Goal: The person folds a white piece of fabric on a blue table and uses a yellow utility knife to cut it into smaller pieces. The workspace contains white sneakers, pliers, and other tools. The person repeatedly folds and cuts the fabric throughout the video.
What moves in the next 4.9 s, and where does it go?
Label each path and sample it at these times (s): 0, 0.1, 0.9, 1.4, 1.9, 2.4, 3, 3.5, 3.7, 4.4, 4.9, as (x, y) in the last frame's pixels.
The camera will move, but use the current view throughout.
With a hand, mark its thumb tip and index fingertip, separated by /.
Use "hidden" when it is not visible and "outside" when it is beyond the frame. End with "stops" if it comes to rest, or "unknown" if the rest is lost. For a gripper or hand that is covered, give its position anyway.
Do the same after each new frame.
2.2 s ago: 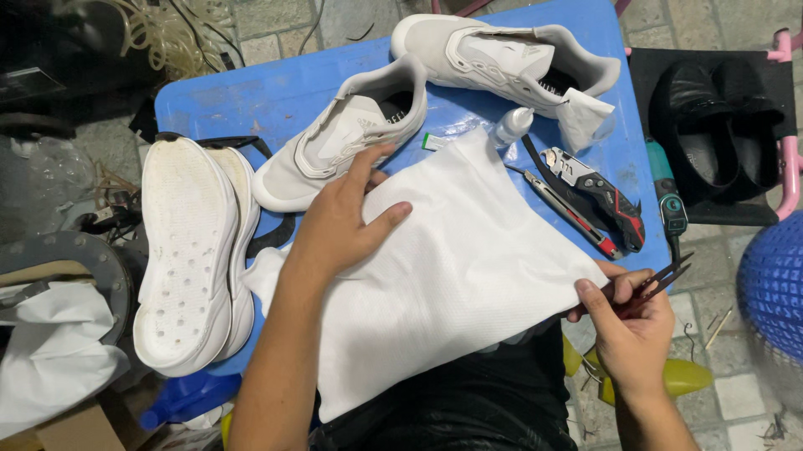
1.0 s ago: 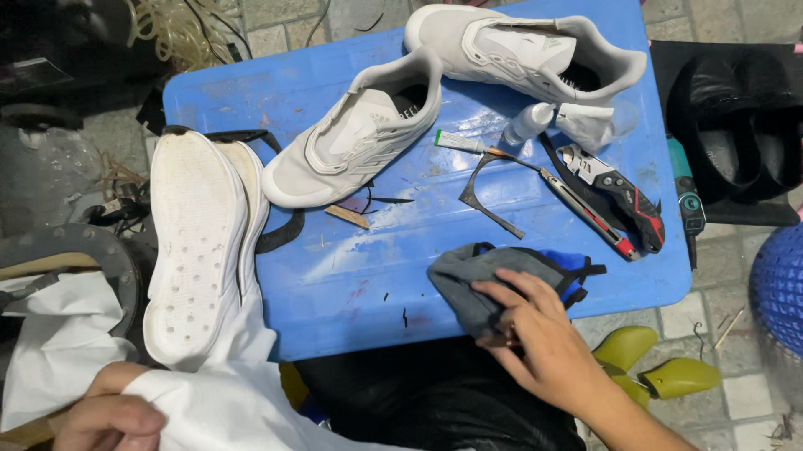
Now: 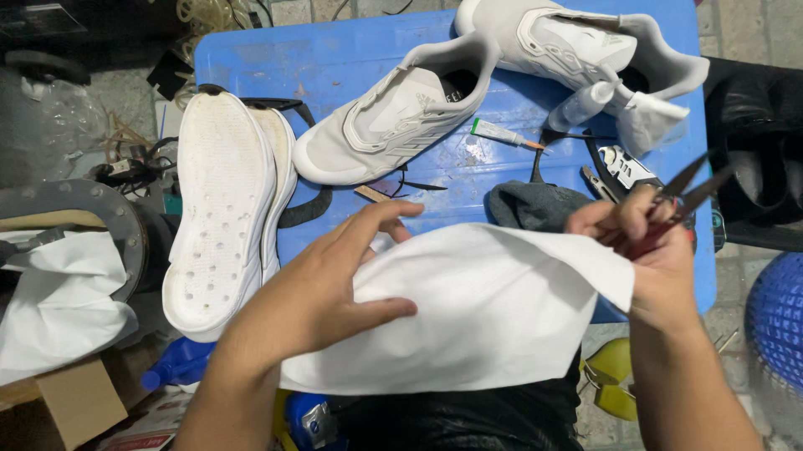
white fabric sheet: (464, 311) (470, 307) (452, 269) (462, 271) (457, 263) (465, 257) (456, 274) (430, 290) (438, 292) (448, 301) (446, 303)
red-handled thread snips: (678, 207) (702, 206) (643, 198) (638, 230) (633, 194) (677, 181) (672, 369) (591, 371) (602, 358) hidden hidden
left hand: (414, 314)/(421, 218) (406, 304)/(411, 209) (316, 192)/(299, 181) (293, 219)/(284, 192) (319, 206)/(318, 180) (311, 189)/(301, 173) (305, 221)/(297, 196) (297, 261)/(293, 243) (301, 291)/(306, 285) (325, 333)/(332, 313) (438, 288)/(437, 244)
right hand: (588, 252)/(629, 235) (603, 241)/(650, 232) (614, 241)/(631, 233) (592, 291)/(581, 222) (572, 234)/(599, 204) (603, 204)/(655, 211) (614, 361)/(657, 355) (578, 375)/(590, 368) (598, 366)/(600, 353) (611, 333)/(624, 339) (567, 296)/(597, 308)

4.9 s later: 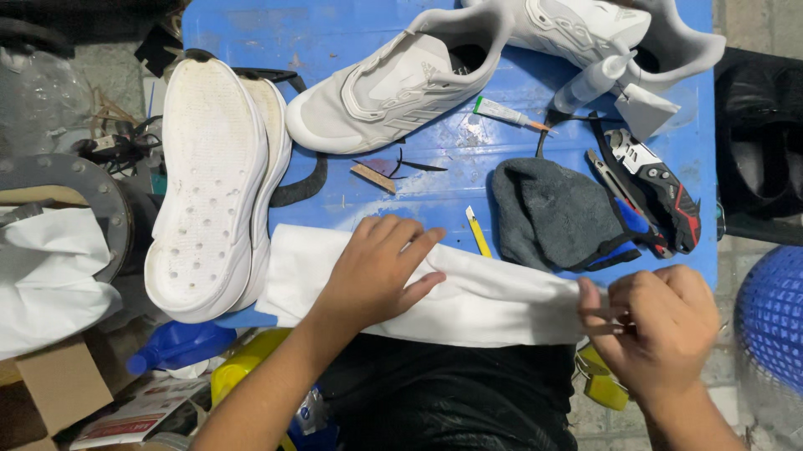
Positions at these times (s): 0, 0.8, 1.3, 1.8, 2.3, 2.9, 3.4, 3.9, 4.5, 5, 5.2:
white fabric sheet: (449, 297) (458, 264) (439, 280) (444, 281) (460, 286) (468, 299) (446, 311) (353, 283) (367, 279) (368, 253) (372, 249)
red-handled thread snips: hidden (557, 216) (553, 314) (575, 328) (565, 320) (556, 331) (627, 256) (491, 171) (502, 166) (486, 224) (476, 208)
left hand: (442, 281)/(442, 235) (414, 261)/(382, 228) (364, 257)/(370, 251) (324, 301)/(339, 278) (435, 302)/(416, 288) (459, 318)/(438, 290) (337, 364)/(301, 342) (251, 377)/(207, 352) (449, 234)/(440, 204) (463, 205)/(461, 183) (464, 205)/(456, 187)
right hand: (575, 293)/(607, 306) (566, 254)/(571, 224) (571, 304)/(577, 282) (585, 322)/(591, 304) (546, 311)/(571, 301) (564, 328)/(557, 296) (620, 268)/(642, 253) (463, 199)/(495, 182) (472, 193)/(493, 180) (511, 241)/(487, 241) (499, 228)/(472, 229)

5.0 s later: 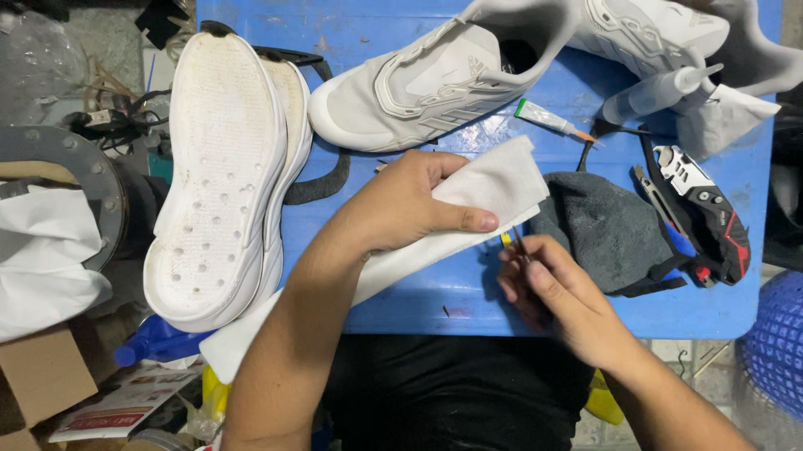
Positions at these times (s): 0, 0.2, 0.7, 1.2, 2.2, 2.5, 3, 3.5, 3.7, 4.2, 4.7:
white fabric sheet: (383, 269) (386, 264) (389, 258) (392, 253) (315, 298) (332, 284) (406, 281) (391, 298) (390, 296) (393, 302) (393, 307)
red-handled thread snips: (521, 254) (514, 237) (504, 211) (512, 207) (534, 223) (537, 192) (537, 213) (537, 213) (537, 213) (537, 213) (530, 184)
dark gray cloth with blue trim: (605, 232) (605, 232) (605, 232) (605, 232) (605, 232) (605, 232) (605, 232) (632, 216) (624, 220) (636, 227) (639, 205)
yellow utility knife: (506, 239) (506, 239) (506, 239) (506, 239) (506, 239) (518, 244) (538, 252) (568, 277) (581, 288) hidden hidden
left hand: (491, 227)/(486, 201) (491, 227)/(479, 204) (489, 216)/(475, 198) (488, 205)/(481, 188) (479, 222)/(453, 146) (478, 217)/(459, 151) (471, 242)/(484, 203) (458, 246)/(486, 196) (459, 252)/(490, 188) (460, 222)/(485, 177) (468, 230)/(467, 187)
right hand: (535, 266)/(506, 262) (524, 252)/(492, 248) (517, 224)/(486, 228) (519, 226)/(485, 230) (522, 261)/(539, 250) (543, 240)/(556, 214) (565, 261)/(556, 243) (609, 292)/(579, 252) (613, 301)/(579, 252) (546, 264)/(521, 235) (556, 231)/(556, 212)

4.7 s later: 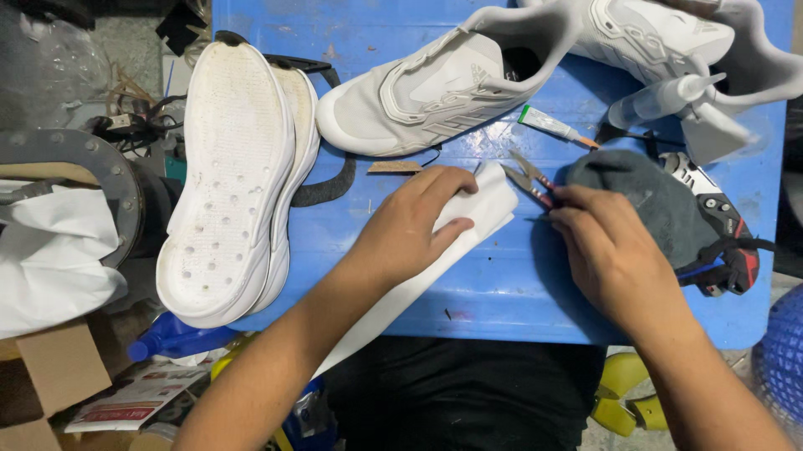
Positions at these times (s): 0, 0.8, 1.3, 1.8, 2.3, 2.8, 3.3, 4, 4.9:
white fabric sheet: (395, 303) (391, 292) (391, 290) (392, 287) (395, 286) (393, 283) (396, 282) (400, 289) (397, 282)
red-handled thread snips: (533, 184) (554, 180) stops
yellow utility knife: hidden (494, 225) (468, 206) (471, 216) (492, 228) (467, 203) (504, 245) (493, 235) (475, 210)
left hand: (471, 229)/(471, 186) (458, 239)/(496, 192) (454, 244)/(500, 181) (456, 239)/(499, 178) (457, 241)/(499, 178) (457, 241)/(501, 177) (457, 242)/(502, 174) (457, 239)/(502, 168) (457, 244)/(484, 201)
right hand: (559, 231)/(559, 213) (503, 239)/(508, 227) (479, 229)/(482, 214) (480, 239)/(482, 225) (499, 255)/(506, 240) (476, 231)/(477, 215) (510, 274)/(513, 255) (506, 266)/(504, 246) (482, 229)/(494, 217)

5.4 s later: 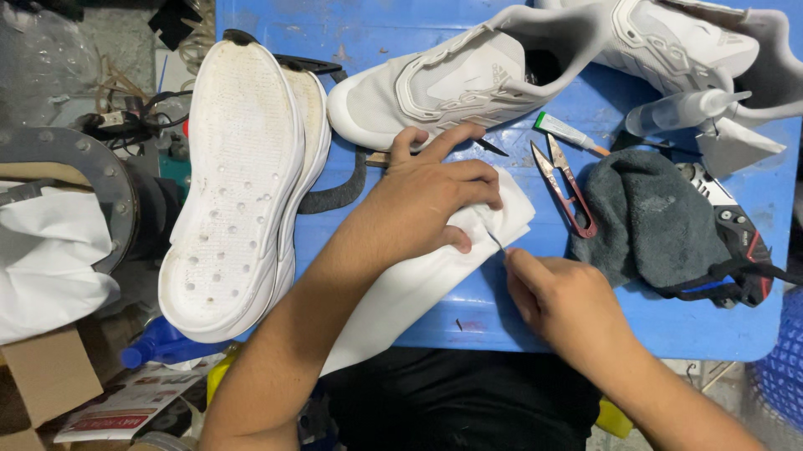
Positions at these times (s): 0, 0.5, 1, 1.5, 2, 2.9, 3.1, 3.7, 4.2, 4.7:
yellow utility knife: (498, 243) (480, 213) (493, 231) (502, 243) (509, 245) (507, 244) (506, 243) (506, 248) (544, 256) (515, 218)
small white fabric piece: hidden hidden hidden hidden hidden hidden hidden (519, 202) (515, 203) (503, 201)
left hand: (463, 256)/(496, 208) (462, 259)/(499, 205) (457, 262)/(505, 204) (456, 267)/(508, 205) (457, 268)/(511, 204) (460, 263)/(500, 215) (458, 263)/(503, 214) (458, 266)/(506, 209) (458, 270)/(509, 212) (462, 257)/(469, 202)
right hand: (513, 281)/(518, 267) (484, 238)/(489, 222) (504, 256)/(509, 238) (511, 274)/(518, 261) (522, 273)/(524, 256) (495, 249)/(498, 236) (517, 269)/(523, 258) (515, 271)/(522, 259) (558, 267)/(560, 253) (501, 238)/(510, 208)

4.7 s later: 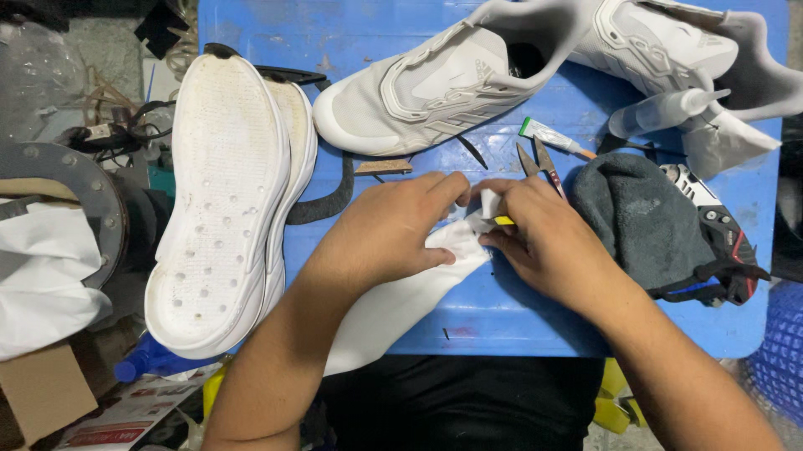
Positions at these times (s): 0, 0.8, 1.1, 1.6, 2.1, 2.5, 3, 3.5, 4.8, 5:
white fabric sheet: (395, 307) (400, 309) (432, 297) (449, 289) (446, 304) (430, 311) stops
yellow utility knife: (503, 220) (498, 83) (496, 19) (592, 143) (582, 207) (518, 241) (467, 231) (483, 245) (513, 262) (496, 252)
small white fabric piece: (491, 204) (519, 13) (520, 26) (523, 47) stops
left hand: (451, 262)/(457, 207) (468, 218)/(462, 187) (483, 190)/(453, 148) (484, 191)/(467, 180) (486, 264)/(525, 203) (463, 280)/(499, 210) (461, 286)/(500, 210) (459, 287)/(499, 208) (461, 294)/(504, 202) (457, 295)/(504, 198)
right hand: (490, 241)/(497, 211) (526, 37)/outside (530, 48)/(531, 32) (539, 165)/(573, 138) (524, 225)/(567, 221) (514, 259)/(529, 246) (484, 261)/(482, 235) (501, 274)/(500, 253) (529, 291)/(523, 267) (516, 284)/(511, 258)

